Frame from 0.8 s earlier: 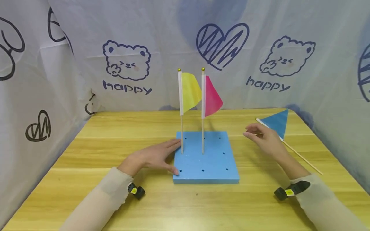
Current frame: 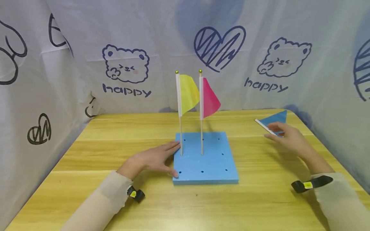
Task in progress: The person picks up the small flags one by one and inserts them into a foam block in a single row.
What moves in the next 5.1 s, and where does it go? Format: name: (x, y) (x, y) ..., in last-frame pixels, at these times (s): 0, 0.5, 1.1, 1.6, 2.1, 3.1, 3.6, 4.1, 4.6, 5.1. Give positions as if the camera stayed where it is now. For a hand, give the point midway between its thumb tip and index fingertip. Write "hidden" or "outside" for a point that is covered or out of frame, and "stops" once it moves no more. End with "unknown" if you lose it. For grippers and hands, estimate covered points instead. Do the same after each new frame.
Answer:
small blue flag on a wooden stick: (275, 130) (275, 130) (275, 130) (275, 130) (278, 132) (277, 125) (275, 117) (275, 111) (272, 106) (266, 100)
right hand: (261, 130) (272, 135) (279, 142) (283, 145) (285, 145) (284, 143) (278, 136) (270, 130) (265, 125) (255, 120)

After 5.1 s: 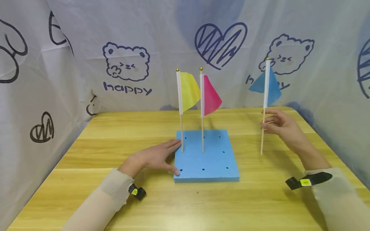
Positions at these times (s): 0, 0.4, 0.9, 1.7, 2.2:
small blue flag on a wooden stick: (267, 99) (258, 94) (245, 93) (230, 104) (230, 107)
right hand: (256, 118) (247, 114) (233, 113) (221, 123) (221, 127)

